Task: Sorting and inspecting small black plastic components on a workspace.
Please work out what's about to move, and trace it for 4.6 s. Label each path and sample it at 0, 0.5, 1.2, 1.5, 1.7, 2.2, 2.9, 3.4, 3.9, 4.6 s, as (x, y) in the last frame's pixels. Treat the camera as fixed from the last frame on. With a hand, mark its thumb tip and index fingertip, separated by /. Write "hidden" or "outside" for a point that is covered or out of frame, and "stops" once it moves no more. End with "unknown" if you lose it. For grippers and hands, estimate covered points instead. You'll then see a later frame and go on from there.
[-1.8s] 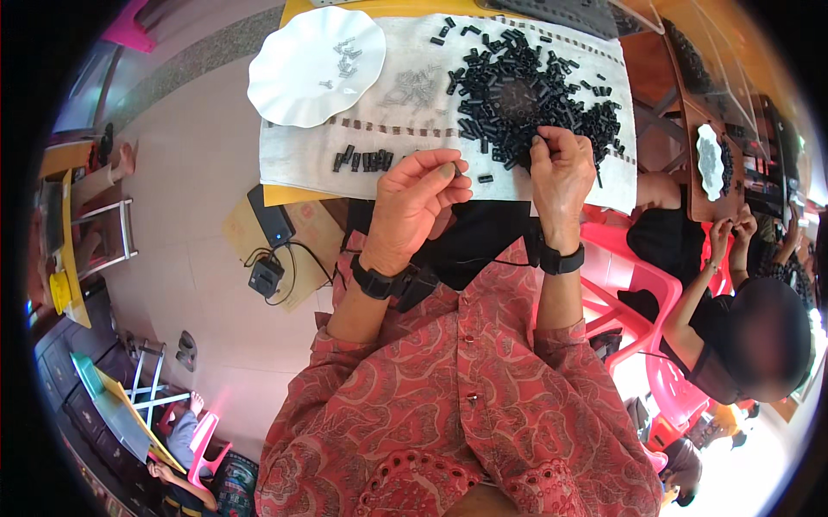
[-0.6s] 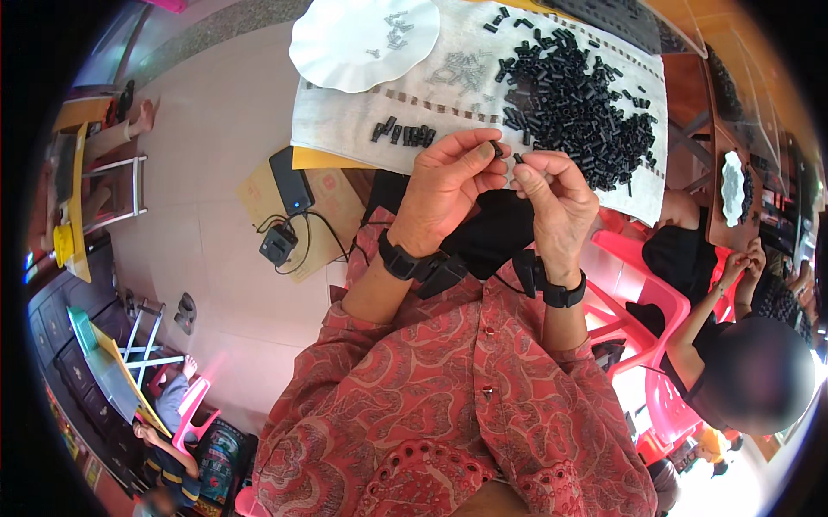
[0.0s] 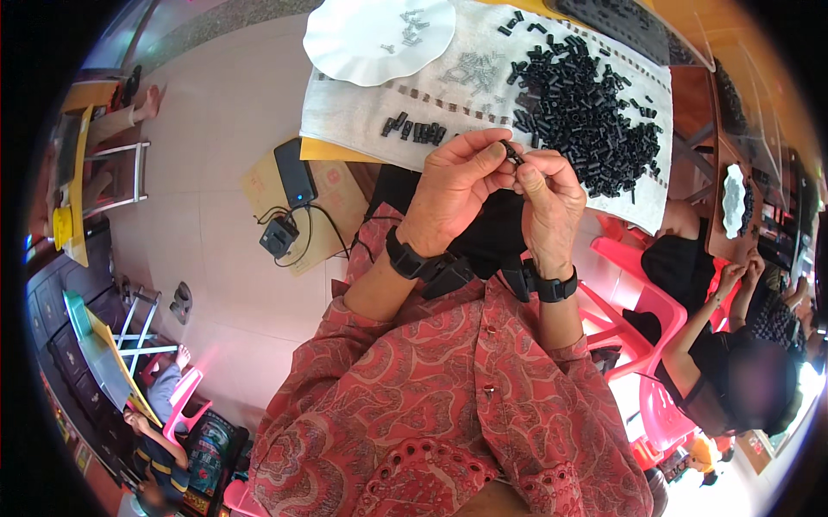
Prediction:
black plastic tube piece: (508, 150) (508, 149) (508, 151) (509, 153) (507, 153) (507, 153) (506, 161) (514, 162) (517, 159) (490, 147)
left hand: (490, 148)/(506, 132) (493, 150)/(505, 134) (496, 152)/(507, 135) (496, 151)/(509, 135) (493, 150)/(505, 135) (493, 149)/(505, 136) (498, 151)/(505, 126) (508, 179)/(518, 143) (511, 169)/(520, 139) (481, 142)/(487, 128)
right hand: (525, 167)/(525, 163) (522, 164)/(523, 162) (517, 167)/(521, 167) (514, 170)/(522, 166) (508, 170)/(519, 162) (505, 171)/(519, 168) (495, 178)/(514, 145) (505, 177)/(526, 158) (509, 173)/(528, 156) (529, 166)/(543, 146)

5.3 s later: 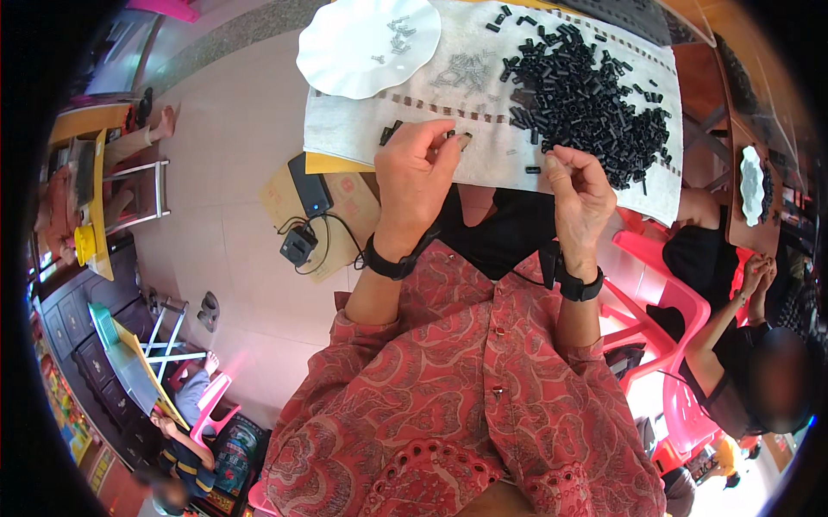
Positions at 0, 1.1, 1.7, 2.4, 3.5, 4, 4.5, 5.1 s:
black plastic tube piece: (533, 169) (533, 169) (531, 162) (519, 161) stops
left hand: (457, 139)/(449, 122) (505, 166)/(505, 151) (523, 165)/(524, 152) (512, 159)/(519, 142) (507, 161)/(515, 142) (506, 166)/(516, 149) stops
right hand: (553, 160)/(556, 153) (562, 149)/(566, 148) (557, 158)/(559, 157) (532, 165)/(533, 160) (530, 162)/(530, 163) (526, 166)/(529, 169) (524, 169)/(524, 173) (547, 158)/(549, 156)

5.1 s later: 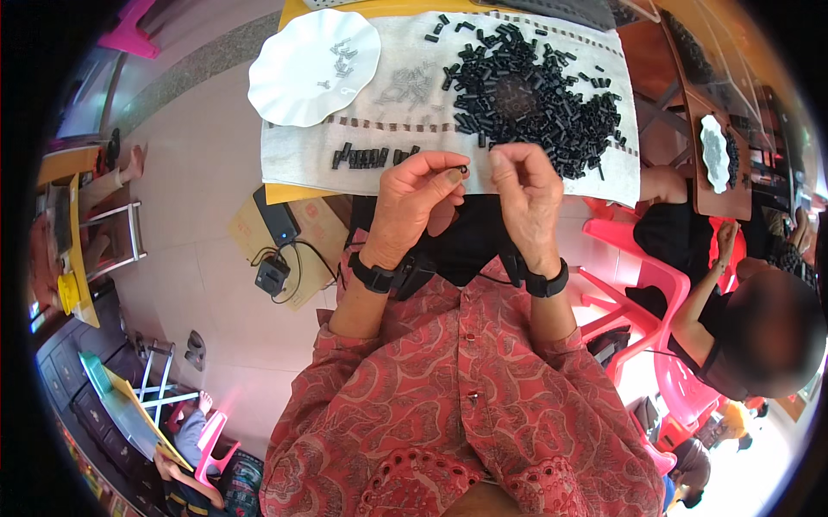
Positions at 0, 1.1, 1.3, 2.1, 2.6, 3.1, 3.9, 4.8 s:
small black plastic insert: hidden hidden hidden (491, 150) (467, 164) (467, 165) (459, 167) (456, 167)
left hand: (453, 175)/(462, 161) (454, 172)/(463, 159) (454, 173)/(463, 159) (453, 170)/(462, 155) (449, 166)/(454, 147) stops
right hand: (495, 159)/(497, 157) (503, 142)/(508, 131) (499, 139)/(503, 128) (496, 153)/(491, 139) (477, 169)/(473, 158) (475, 172)/(473, 160) (470, 171)/(467, 166) (465, 172)/(463, 164)

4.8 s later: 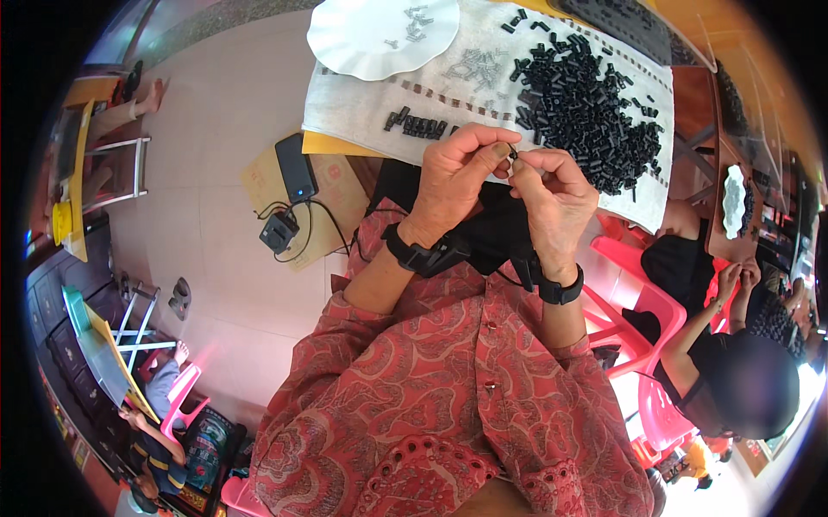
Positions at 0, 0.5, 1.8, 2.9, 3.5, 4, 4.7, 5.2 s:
left hand: (503, 148)/(515, 139) (497, 144)/(508, 130) (491, 135)/(504, 130) (497, 140)/(506, 132) (500, 146)/(506, 140) (503, 143)/(512, 120) (512, 181)/(520, 135) (498, 151)/(515, 128)
right hand: (522, 164)/(521, 155) (521, 160)/(525, 151) (515, 164)/(517, 157) (514, 160)/(520, 155) (504, 170)/(515, 166) (498, 171)/(513, 143) (508, 167)/(527, 150) (500, 173)/(518, 148)

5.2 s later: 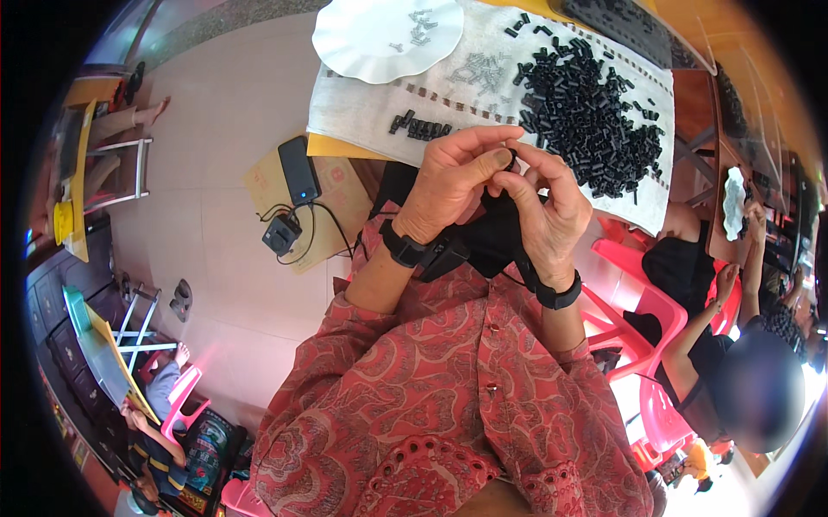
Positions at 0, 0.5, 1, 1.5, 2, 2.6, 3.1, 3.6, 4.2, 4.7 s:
black plastic tube piece: (511, 158) (515, 159) (518, 161) (452, 159) (392, 162) hidden hidden hidden hidden hidden
bunch of assembled black plastic pieces: (422, 128) (422, 128) (422, 128) (422, 128) (422, 128) (422, 128) hidden hidden (410, 197) outside
left hand: (502, 155)/(518, 131) (504, 161)/(522, 135) (511, 185)/(521, 142) (505, 148)/(517, 117) (388, 133)/(411, 127) (426, 166)/(447, 163) (410, 158)/(433, 151) (408, 183)/(422, 167) (406, 169)/(420, 170) outside
right hand: (503, 176)/(521, 151) (507, 175)/(522, 150) (508, 171)/(525, 156) (509, 166)/(516, 136) (497, 150)/(496, 132) (451, 169)/(448, 148) (393, 158)/(390, 125) (401, 199)/(403, 190) (460, 172)/(462, 164) (465, 179)/(470, 174)

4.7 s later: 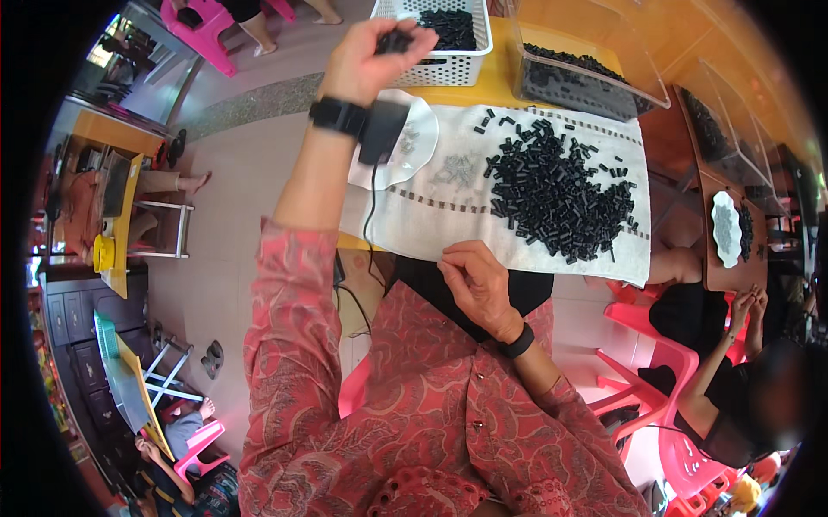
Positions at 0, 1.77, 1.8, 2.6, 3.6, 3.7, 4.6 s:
tiny metal springs: hidden hidden hidden (468, 230) (483, 245) (485, 243) (503, 248)
left hand: (415, 38)/(416, 32) (465, 203)/(462, 196) (464, 204)/(462, 197) (457, 227)/(462, 218) (474, 239)/(485, 234) (475, 239)/(487, 233) (473, 218)/(474, 209)
right hand: (447, 265)/(449, 261) (477, 264)/(479, 257) (477, 264)/(479, 257) (483, 256)/(485, 248) (491, 253)/(492, 248) (492, 252)/(492, 248) (504, 253)/(508, 251)

